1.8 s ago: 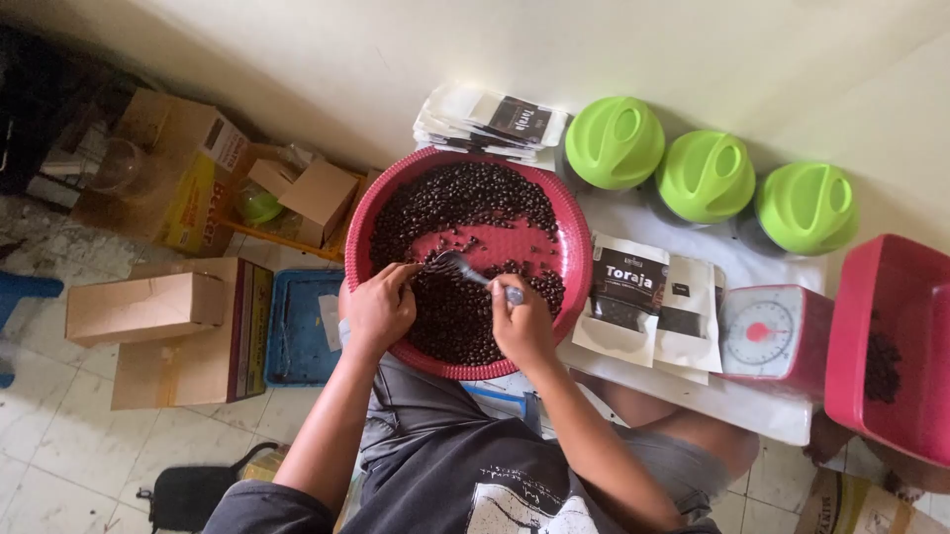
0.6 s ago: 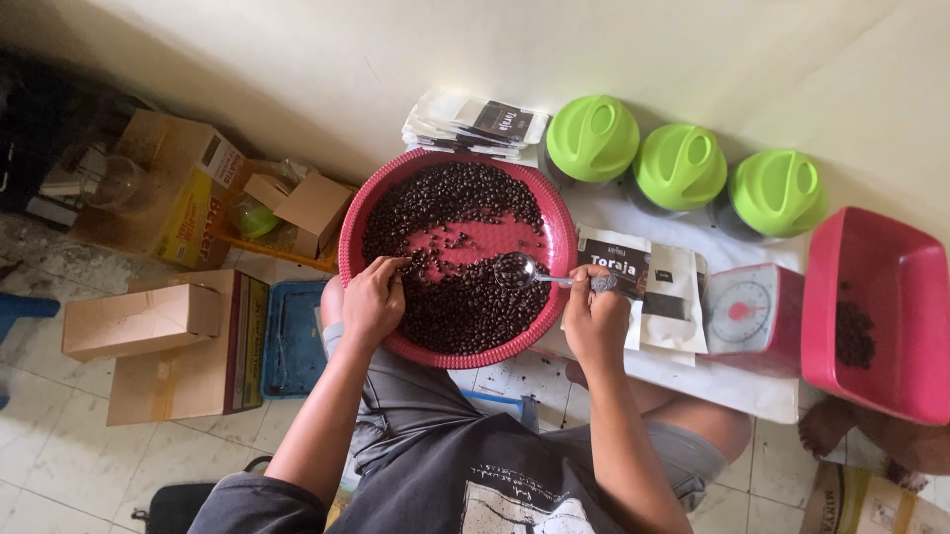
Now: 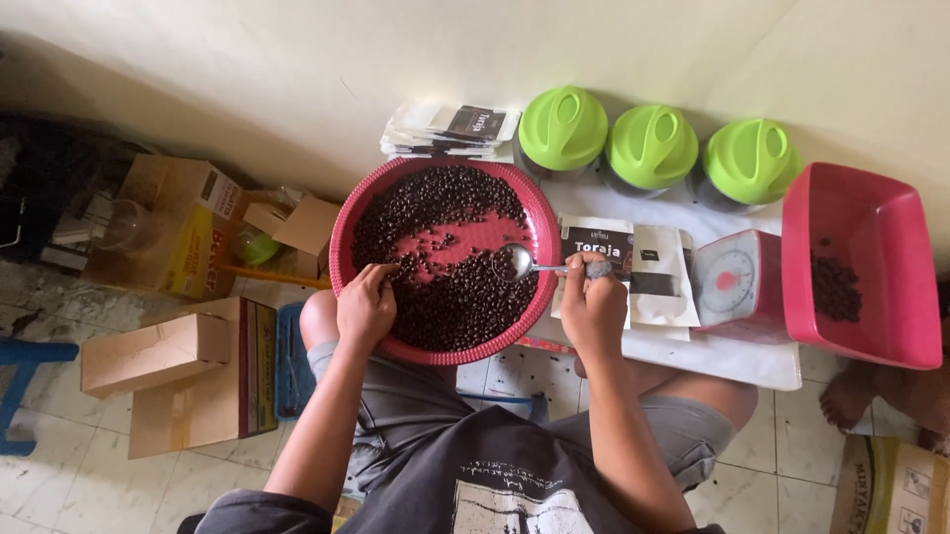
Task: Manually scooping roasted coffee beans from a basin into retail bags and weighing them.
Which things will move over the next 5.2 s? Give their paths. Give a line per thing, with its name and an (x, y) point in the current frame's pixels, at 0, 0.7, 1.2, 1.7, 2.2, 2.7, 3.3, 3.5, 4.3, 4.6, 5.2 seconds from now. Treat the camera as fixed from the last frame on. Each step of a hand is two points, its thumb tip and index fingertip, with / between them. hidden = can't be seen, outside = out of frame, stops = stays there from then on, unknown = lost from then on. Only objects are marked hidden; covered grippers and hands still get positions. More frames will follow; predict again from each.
right hand: (578, 260)/(566, 266) (583, 263)/(575, 265) (598, 260)/(586, 266) (592, 259)/(580, 266) (586, 252)/(574, 260) (580, 256)/(571, 264) (587, 260)/(577, 267) (592, 261)/(582, 267) (590, 267)/(581, 271) (589, 262)/(579, 269) (590, 258)/(581, 264)

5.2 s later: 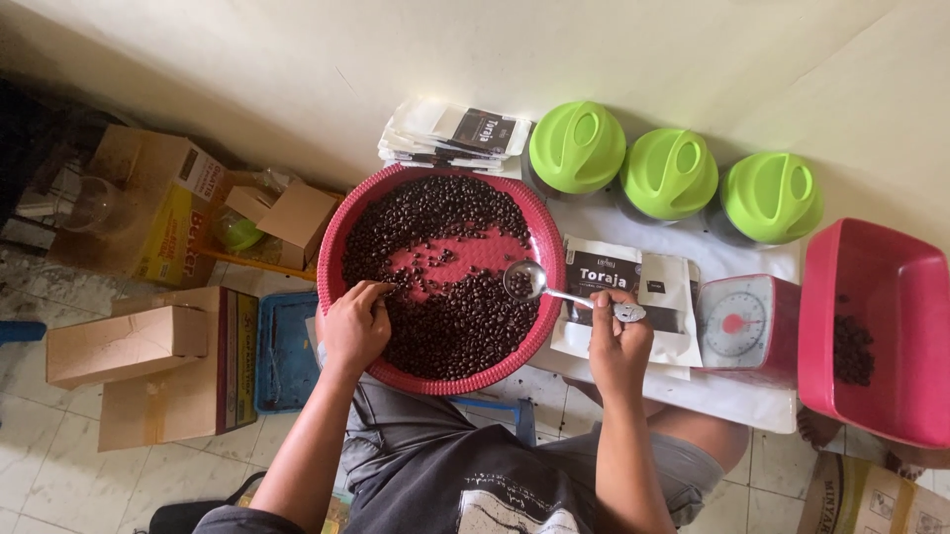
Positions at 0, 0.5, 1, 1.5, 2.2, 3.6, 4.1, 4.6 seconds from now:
metal spoon with patterned handle: (570, 297) (575, 298) (577, 301) (578, 301) (582, 302) (674, 334) (844, 407) outside
left hand: (380, 302)/(393, 290) (380, 301)/(394, 290) (379, 302)/(394, 290) (381, 303)/(395, 291) (380, 302)/(395, 291) (537, 297)/(550, 278) (585, 338)/(600, 326) (585, 331)/(596, 322)
right hand: (603, 300)/(593, 303) (609, 301)/(600, 307) (612, 304)/(601, 309) (613, 305)/(602, 310) (615, 307)/(605, 310) (729, 341)/(713, 341) (900, 435)/(876, 424) outside

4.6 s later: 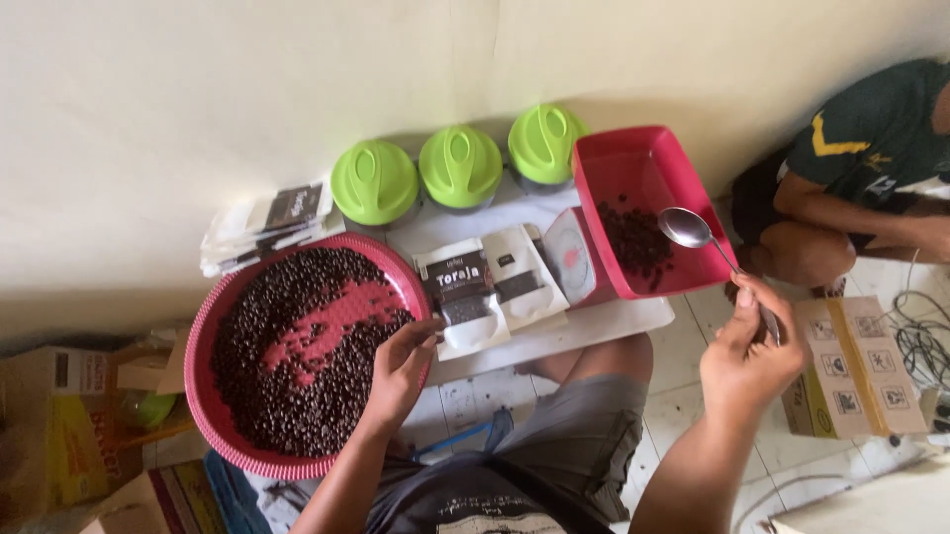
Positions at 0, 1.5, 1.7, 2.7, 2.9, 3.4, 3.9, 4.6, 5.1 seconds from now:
metal spoon with patterned handle: (723, 260) (352, 354) (368, 342) (396, 328) (398, 329) (394, 329) (399, 318) (415, 311) (422, 309)
left hand: (432, 339)/(445, 324) (306, 369)/(309, 345) (282, 378)/(286, 348) (301, 365)/(308, 338) (301, 363)/(312, 337) (303, 366)/(315, 339) (308, 368)/(320, 341) (316, 362)/(327, 337) (315, 363)/(328, 337)
right hand: (753, 294)/(743, 279) (370, 345)/(369, 351) (390, 327)/(387, 332) (423, 312)/(416, 320) (423, 311)/(418, 320) (416, 309)/(412, 316) (419, 301)/(416, 309) (436, 293)/(433, 301) (445, 291)/(442, 296)

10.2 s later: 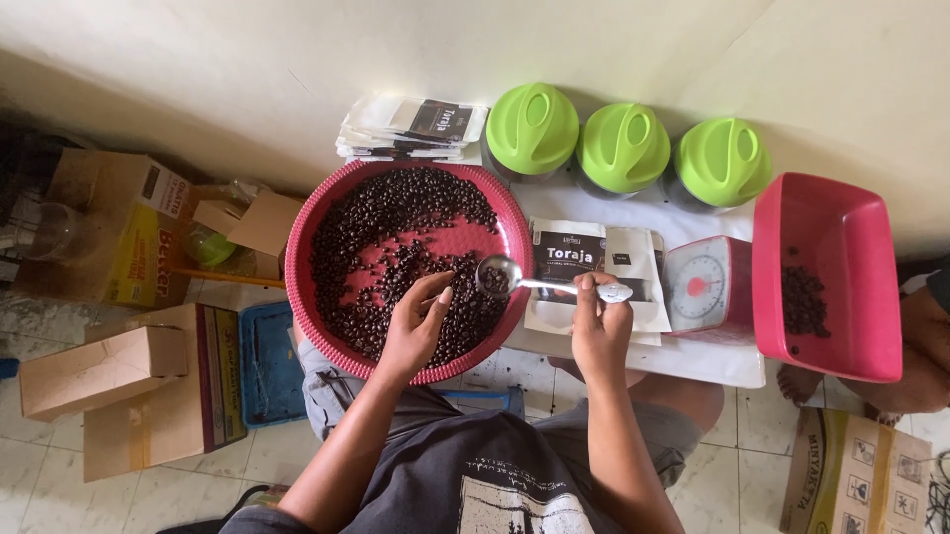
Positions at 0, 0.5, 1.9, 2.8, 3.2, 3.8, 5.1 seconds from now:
metal spoon with patterned handle: (549, 285) (549, 284) (566, 285) (890, 359) (887, 365) (872, 348) (478, 265)
left hand: (449, 292)/(454, 275) (448, 291)/(453, 273) (456, 292)/(464, 274) (517, 298)/(526, 288) (518, 298)/(526, 286) (504, 297)/(512, 284) (361, 284)/(359, 275)
right hand: (585, 281)/(573, 286) (585, 281)/(574, 285) (603, 286)/(592, 291) (948, 402)/(918, 395) (917, 408)/(908, 397) (921, 410)/(905, 406) (493, 273)/(489, 275)

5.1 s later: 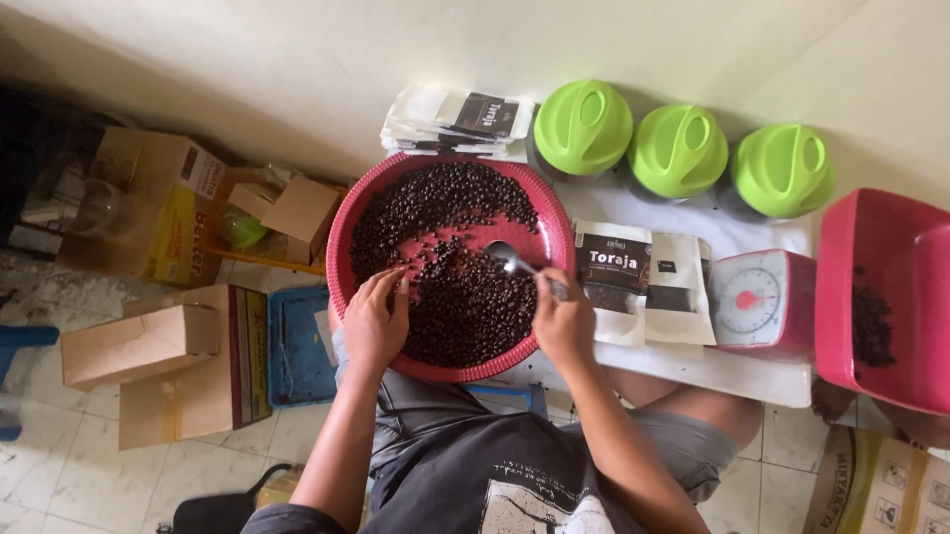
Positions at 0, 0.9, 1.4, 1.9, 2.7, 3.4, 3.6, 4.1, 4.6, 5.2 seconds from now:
metal spoon with patterned handle: (525, 268) (529, 279) (550, 281) (553, 287) (564, 288) (567, 283) (568, 280) stops
left hand: (408, 282)/(406, 272) (422, 277)/(438, 268) (444, 276)/(461, 271) (451, 280)/(468, 273) (459, 284)/(473, 277) (461, 283)/(476, 275) (462, 284)/(478, 278) (471, 286)/(485, 278) stops
right hand: (541, 278)/(535, 279) (557, 272)/(545, 278) (581, 277)/(568, 281) (581, 278)/(568, 280) (593, 278)/(578, 283) (596, 275)/(583, 282) (599, 272)/(585, 277) (603, 274)/(589, 279) (604, 275)/(593, 277) (607, 275)/(597, 276)

